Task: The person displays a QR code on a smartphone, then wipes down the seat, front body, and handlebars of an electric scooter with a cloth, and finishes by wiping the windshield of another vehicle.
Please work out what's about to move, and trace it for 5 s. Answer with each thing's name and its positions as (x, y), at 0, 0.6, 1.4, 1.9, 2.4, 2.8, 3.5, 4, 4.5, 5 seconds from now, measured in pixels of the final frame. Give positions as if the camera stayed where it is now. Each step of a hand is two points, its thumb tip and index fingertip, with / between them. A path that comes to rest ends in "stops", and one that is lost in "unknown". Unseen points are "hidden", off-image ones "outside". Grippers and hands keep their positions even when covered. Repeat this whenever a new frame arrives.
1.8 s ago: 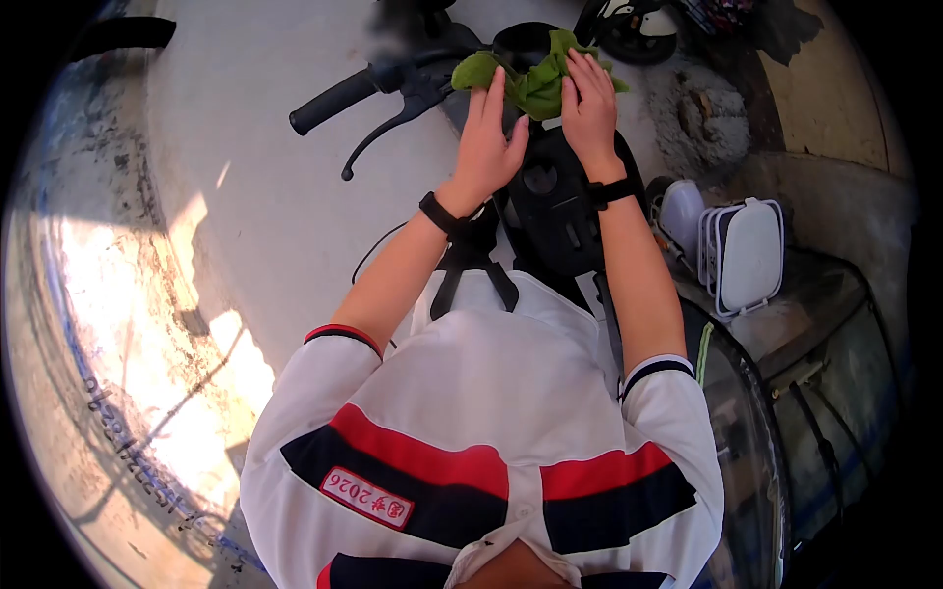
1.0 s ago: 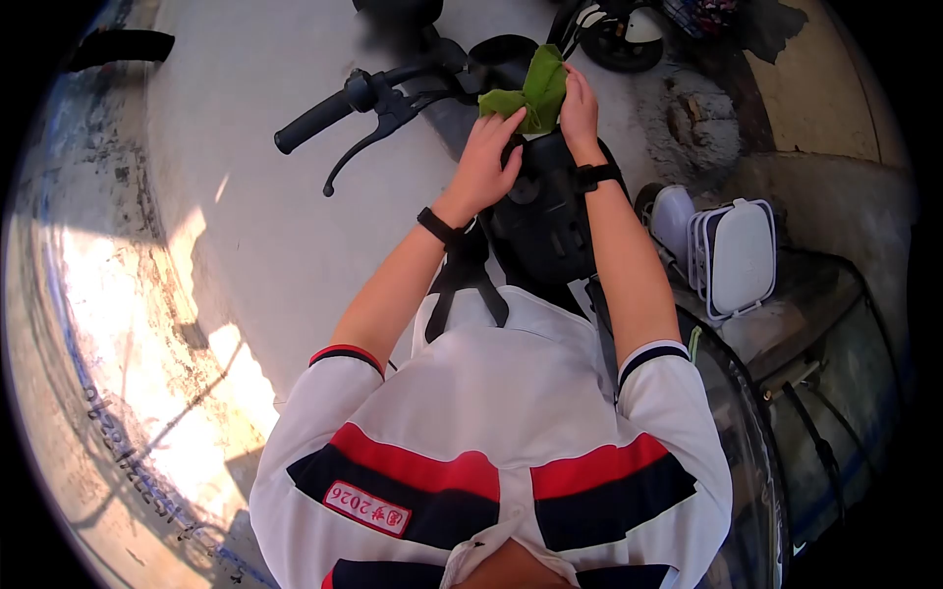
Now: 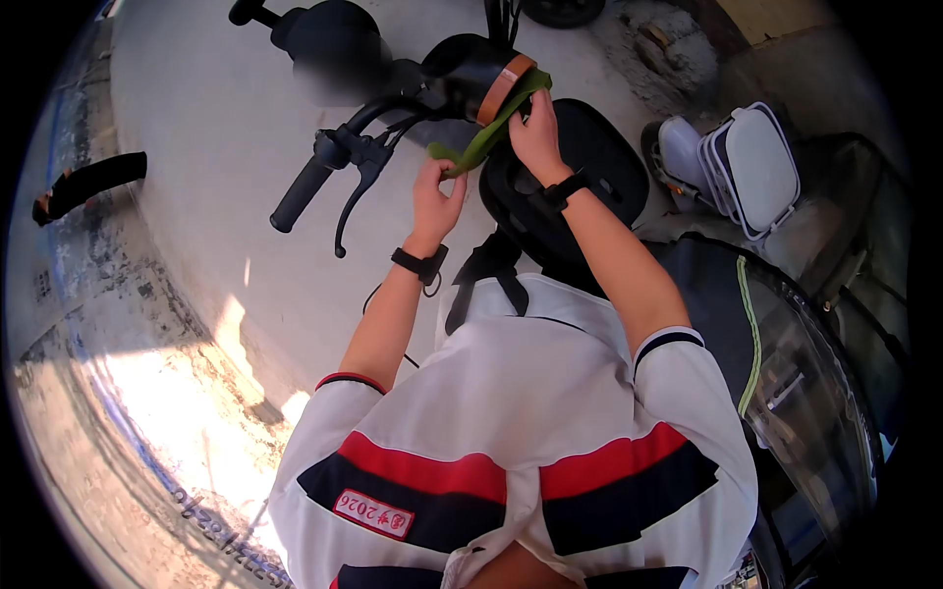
green cloth: (491, 130) (484, 140) (494, 135) (584, 197) (706, 411) (763, 434) (848, 433) (860, 417) (852, 486) (849, 486)
left hand: (464, 175)/(454, 168) (467, 177)/(458, 168) (466, 182)/(463, 171) (514, 211)/(508, 204) (708, 371)/(720, 376) (781, 397)/(786, 391) (831, 402)/(868, 378) (825, 382)/(855, 359) (838, 462)/(869, 455) (843, 457)/(872, 456)
right hand: (516, 107)/(524, 81) (503, 104)/(517, 82) (512, 99)/(524, 83) (641, 194)/(662, 179) (733, 423)/(743, 432) (757, 457)/(762, 457) (851, 453)/(853, 485) (853, 433)/(871, 453) unknown

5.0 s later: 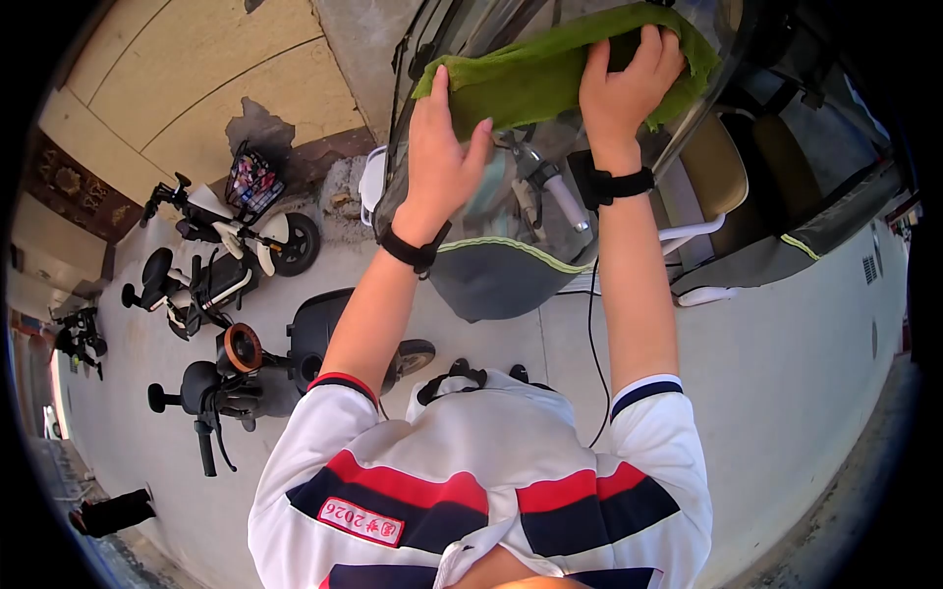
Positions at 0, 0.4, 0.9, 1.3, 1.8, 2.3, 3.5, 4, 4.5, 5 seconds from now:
green cloth: (542, 77) (484, 63) (454, 150) (487, 118) (557, 85) (512, 79) (453, 163) (499, 150) (466, 159) (500, 145)
left hand: (485, 123)/(441, 69) (443, 150)/(414, 112) (418, 201)/(390, 170) (445, 176)/(403, 138) (506, 131)/(460, 73) (484, 113)/(440, 69) (429, 184)/(412, 169) (446, 176)/(409, 136) (440, 174)/(403, 136) (452, 154)/(422, 108)
right hand: (592, 37)/(636, 22) (458, 65)/(518, 19) (443, 176)/(459, 135) (496, 109)/(525, 71) (600, 54)/(651, 32) (512, 91)/(541, 47) (458, 189)/(463, 157) (529, 139)/(571, 114) (472, 173)/(484, 130) (526, 129)/(585, 102)

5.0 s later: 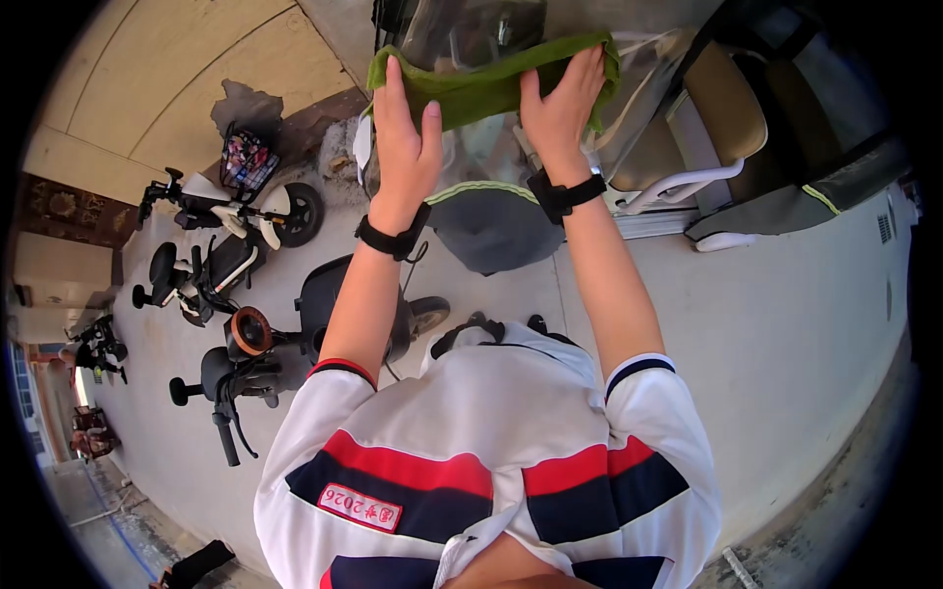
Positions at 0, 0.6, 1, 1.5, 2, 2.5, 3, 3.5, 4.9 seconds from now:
green cloth: (489, 88) (426, 92) (414, 162) (462, 128) (549, 109) (561, 132) (534, 100) (460, 118) (487, 117)
left hand: (434, 103)/(391, 57) (395, 149)/(377, 115) (387, 183)/(367, 148) (429, 176)/(404, 133) (503, 139)/(485, 92) (512, 143)/(498, 98) (488, 144)/(466, 99) (408, 145)/(360, 110) (444, 158)/(417, 113)
right hand: (520, 68)/(586, 35) (399, 109)/(440, 43) (417, 187)/(420, 147) (483, 112)/(524, 71) (576, 93)/(621, 62) (571, 123)/(621, 86) (519, 113)/(556, 63) (469, 118)/(504, 65) (547, 86)/(601, 54)

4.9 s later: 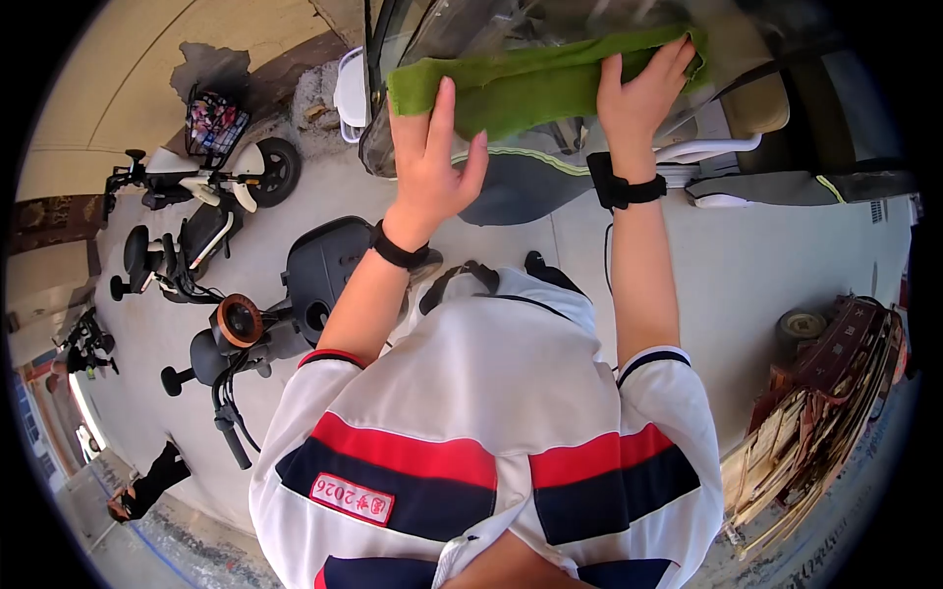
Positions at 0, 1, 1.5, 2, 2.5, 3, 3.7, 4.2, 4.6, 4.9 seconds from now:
green cloth: (538, 85) (601, 118) (579, 157) (536, 159) (423, 147) (447, 98) (408, 129) (407, 97) (439, 50) (465, 21)
left hand: (479, 134)/(452, 79) (507, 100)/(502, 98) (548, 133)/(546, 124) (450, 166)/(447, 162) (343, 163)/(329, 154) (426, 139)/(385, 86) (392, 149)/(358, 115) (396, 133)/(370, 96) (413, 86)/(375, 32) (430, 63)/(393, 15)
right hand: (606, 52)/(679, 32) (647, 88)/(693, 70) (596, 162)/(618, 132) (578, 147)/(588, 132) (458, 137)/(466, 97) (517, 67)/(569, 16) (428, 123)/(432, 78) (439, 87)/(454, 23) (490, 14)/outside outside

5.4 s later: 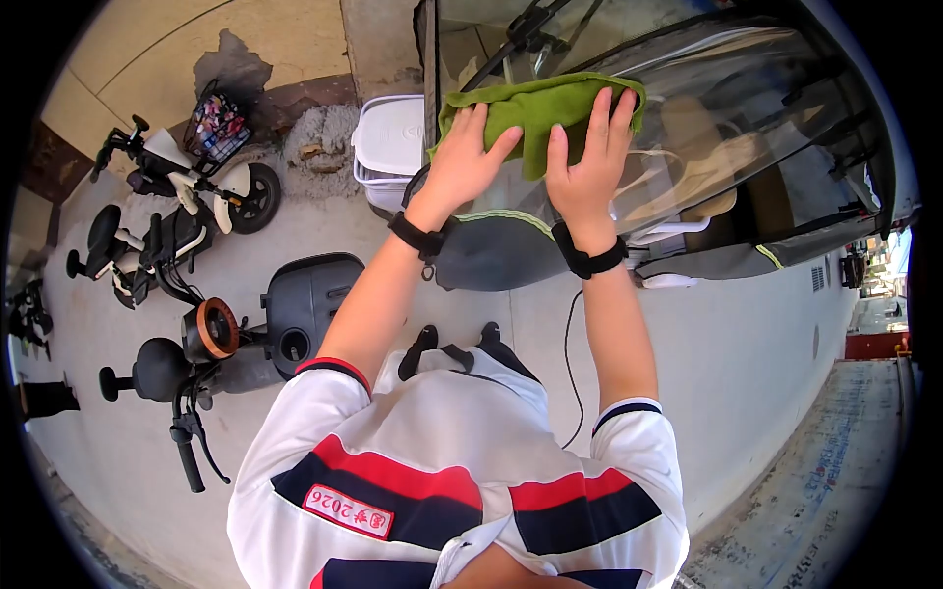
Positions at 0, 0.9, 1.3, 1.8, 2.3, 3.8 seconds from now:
green cloth: (539, 113) (628, 67) (593, 87) (504, 136) (474, 174) (473, 181)
left hand: (516, 133)/(478, 104) (650, 87)/(631, 42) (578, 89)/(545, 56) (498, 154)/(480, 124) (453, 201)/(427, 170) (452, 211)/(452, 176)
right hand: (556, 130)/(605, 86) (636, 94)/(692, 69) (603, 101)/(671, 72) (510, 152)/(538, 117) (503, 170)/(514, 137) (489, 190)/(498, 159)

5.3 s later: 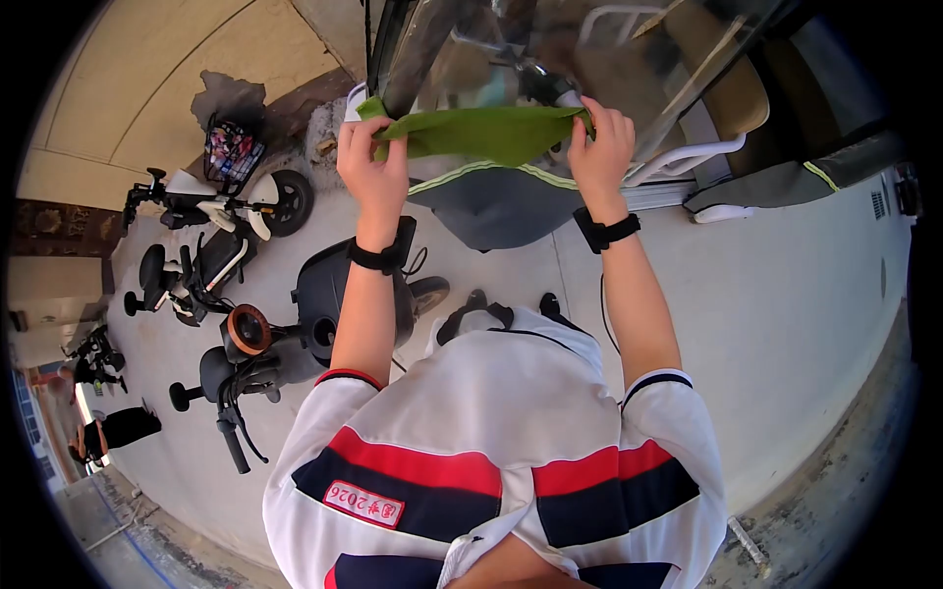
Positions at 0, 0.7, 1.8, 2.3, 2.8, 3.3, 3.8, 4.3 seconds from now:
green cloth: (483, 133) (615, 97) (663, 123) (720, 144) (730, 127) (724, 116) (743, 93) (724, 94)
left hand: (399, 130)/(393, 120) (564, 73)/(559, 20) (635, 112)/(624, 50) (707, 174)/(732, 134) (710, 152)/(745, 112) (674, 100)/(695, 56) (744, 80)/(728, 21) (730, 102)/(713, 45)
right hand: (580, 122)/(582, 108) (701, 139)/(708, 133) (723, 110)/(715, 103) (754, 133)/(750, 123) (737, 98)/(724, 91) (754, 83)/(733, 62) (760, 73)/(715, 44) (740, 85)/(695, 55)

